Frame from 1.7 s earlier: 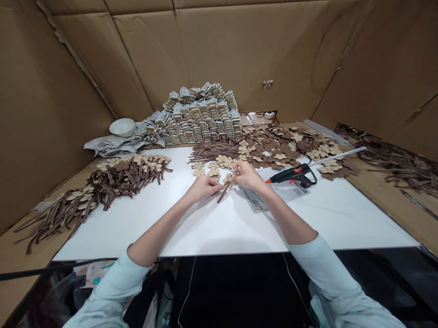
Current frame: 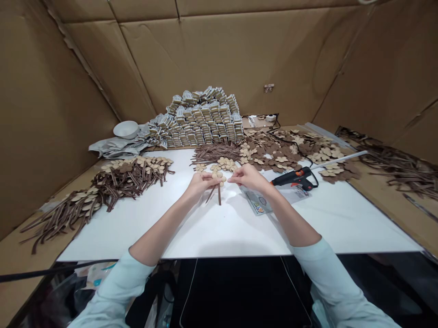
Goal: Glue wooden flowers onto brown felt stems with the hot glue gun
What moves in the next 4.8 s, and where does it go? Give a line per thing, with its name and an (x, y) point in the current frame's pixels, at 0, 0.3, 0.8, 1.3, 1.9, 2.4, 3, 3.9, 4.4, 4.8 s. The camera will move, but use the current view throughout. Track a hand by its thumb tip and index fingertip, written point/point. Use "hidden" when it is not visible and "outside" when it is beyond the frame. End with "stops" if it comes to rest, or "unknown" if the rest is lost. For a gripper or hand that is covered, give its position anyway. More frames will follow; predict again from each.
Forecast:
wooden flower with brown felt stems: (218, 179) (216, 178) (203, 171) (168, 176) stops
light wooden flower: (201, 174) (201, 174) (201, 174) (201, 174) (198, 174) (213, 186) (234, 204) stops
brown felt stem: hidden hidden hidden hidden hidden hidden (216, 161) (233, 175) (235, 177) (232, 180)
left hand: (225, 181)/(220, 180) (220, 179)/(212, 171) (207, 170)/(200, 164) (175, 174)/(170, 172) (202, 173)/(203, 178) (237, 204)/(237, 207) (208, 174)/(211, 175) (235, 163)/(235, 160) (233, 161)/(234, 165) (230, 164)/(230, 166)
right hand: (226, 181)/(232, 184) (257, 147)/(258, 152) (223, 177)/(226, 189) (230, 176)/(225, 171) (241, 168)/(231, 163) (228, 166)/(222, 164) (214, 156)/(212, 156) (236, 161)/(240, 157) (231, 170)/(238, 163) (229, 176)/(235, 168)

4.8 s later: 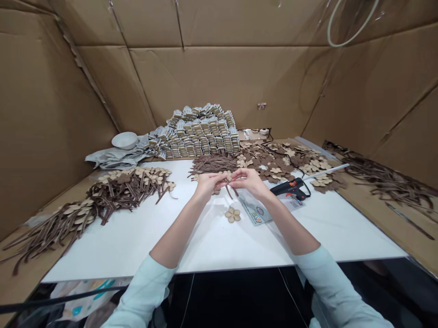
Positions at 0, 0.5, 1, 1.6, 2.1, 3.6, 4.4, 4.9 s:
brown felt stem: (231, 190) (223, 190) (210, 228) (203, 234) (201, 239) (200, 241) (202, 240) (210, 230)
black and orange hot glue gun: (289, 188) (289, 188) (288, 188) (260, 177) (254, 188) (250, 191) (285, 180) (282, 187)
left hand: (228, 175)/(229, 177) (223, 178)/(223, 180) (226, 224)/(225, 224) (221, 232)/(222, 233) (219, 240)/(221, 241) (219, 243)/(224, 243) (219, 242)/(223, 241) (221, 224)/(226, 223)
right hand: (228, 186)/(233, 179) (262, 184)/(264, 184) (286, 194)/(286, 190) (259, 187)/(268, 183) (260, 195)/(263, 194) (257, 196)/(258, 194) (283, 187)/(290, 187) (281, 194)/(289, 197)

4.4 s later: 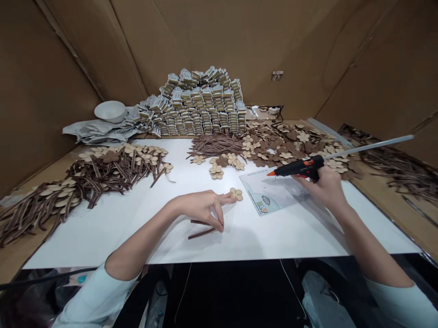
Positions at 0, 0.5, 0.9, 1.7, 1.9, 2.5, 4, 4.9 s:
brown felt stem: (203, 230) (213, 221) (222, 202) (219, 203) (220, 204) (220, 200) (221, 206) (221, 206)
black and orange hot glue gun: (301, 168) (295, 175) (299, 175) stops
left hand: (222, 233)/(226, 231) (226, 214)/(231, 214) (231, 190)/(231, 192) (226, 189)/(227, 191) (227, 190)/(228, 192) (231, 188)/(231, 193) (235, 198)/(230, 208) (241, 200)/(230, 207)
right hand: (295, 175)/(303, 176) (291, 183)/(299, 186) (299, 185)/(299, 188) (227, 182)/(225, 188) (228, 184)/(226, 188) (233, 182)/(231, 186) (238, 193)/(237, 197) (238, 192)/(237, 190)

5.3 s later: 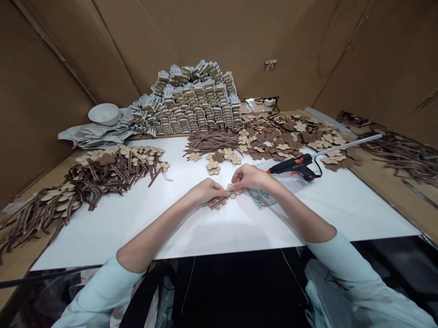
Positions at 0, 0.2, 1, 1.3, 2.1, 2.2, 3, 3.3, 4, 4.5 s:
light wooden flower: (233, 190) (234, 190) (233, 190) (234, 190) (229, 178) (228, 178) (232, 173) (233, 174) (234, 172) (232, 176)
brown felt stem: (219, 201) (219, 201) (222, 200) (220, 199) (214, 185) (214, 185) (217, 189) (219, 192) (226, 184) (225, 188)
left hand: (236, 194)/(226, 201) (236, 195)/(227, 202) (224, 194)/(217, 198) (229, 196)/(225, 192) (226, 180)/(223, 186) (226, 180)/(223, 186) (229, 184)/(224, 190) (232, 186)/(227, 192) (224, 181)/(224, 185) (227, 187)/(227, 190)
right hand: (231, 190)/(234, 186) (232, 191)/(234, 185) (234, 192)/(236, 189) (234, 187)/(235, 185) (226, 174)/(229, 167) (226, 176)/(229, 167) (227, 173)/(238, 162) (228, 175)/(239, 163) (234, 175)/(243, 162) (232, 178)/(242, 165)

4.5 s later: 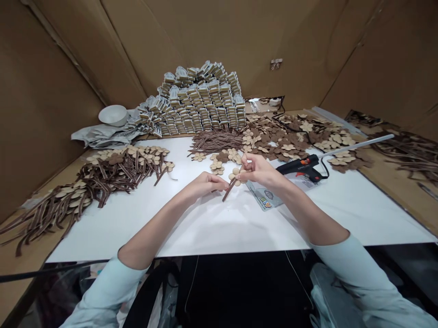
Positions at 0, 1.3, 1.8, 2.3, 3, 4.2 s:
left hand: (231, 188)/(230, 191) (234, 195)/(232, 193) (232, 185)/(231, 186) (235, 190)/(233, 190) (233, 180)/(231, 180) (227, 174)/(227, 176)
right hand: (236, 179)/(246, 166) (237, 177)/(248, 164) (239, 175)/(247, 167) (242, 172)/(249, 166) (236, 185)/(234, 172) (234, 168)/(230, 170)

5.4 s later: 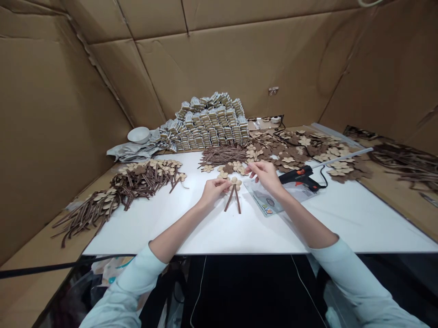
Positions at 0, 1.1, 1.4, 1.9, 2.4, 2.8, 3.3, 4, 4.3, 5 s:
light wooden flower: (235, 183) (233, 187) (235, 191) (206, 172) (186, 171) hidden hidden hidden hidden hidden
brown felt stem: (233, 199) (228, 201) (231, 207) (203, 186) hidden hidden hidden hidden hidden hidden
brown felt stem: hidden hidden hidden hidden hidden hidden hidden (209, 154) (237, 155) (237, 163)
left hand: (234, 183)/(232, 185) (229, 183)/(232, 186) (233, 187)/(236, 189) (206, 171)/(206, 172) (191, 166)/(192, 165) (214, 162)/(217, 161) (213, 154)/(216, 156) (210, 151)/(212, 152) (231, 153)/(232, 155) (229, 165)/(232, 159)
right hand: (246, 164)/(245, 173) (231, 190)/(229, 180) (234, 193)/(232, 183) (230, 191)/(230, 165) (241, 178)/(244, 181) (248, 177)/(238, 177) (247, 177)/(239, 177) (246, 181)/(238, 181) (243, 172)/(246, 152) (246, 166)/(244, 170)

